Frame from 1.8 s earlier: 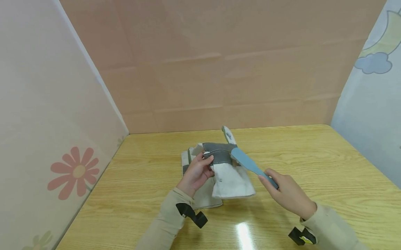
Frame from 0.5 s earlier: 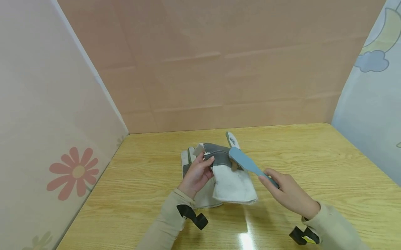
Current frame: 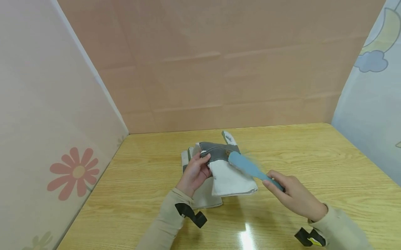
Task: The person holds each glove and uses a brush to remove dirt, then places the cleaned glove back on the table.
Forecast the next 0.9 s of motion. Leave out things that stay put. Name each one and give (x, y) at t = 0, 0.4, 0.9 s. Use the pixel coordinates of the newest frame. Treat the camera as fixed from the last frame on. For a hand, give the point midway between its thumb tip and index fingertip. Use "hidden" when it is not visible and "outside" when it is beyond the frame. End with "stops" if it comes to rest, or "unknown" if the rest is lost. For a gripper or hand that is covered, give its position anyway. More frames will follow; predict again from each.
blue long-handled brush: (253, 169) (251, 163) (254, 160)
white and gray work glove: (225, 164) (230, 174) (229, 173)

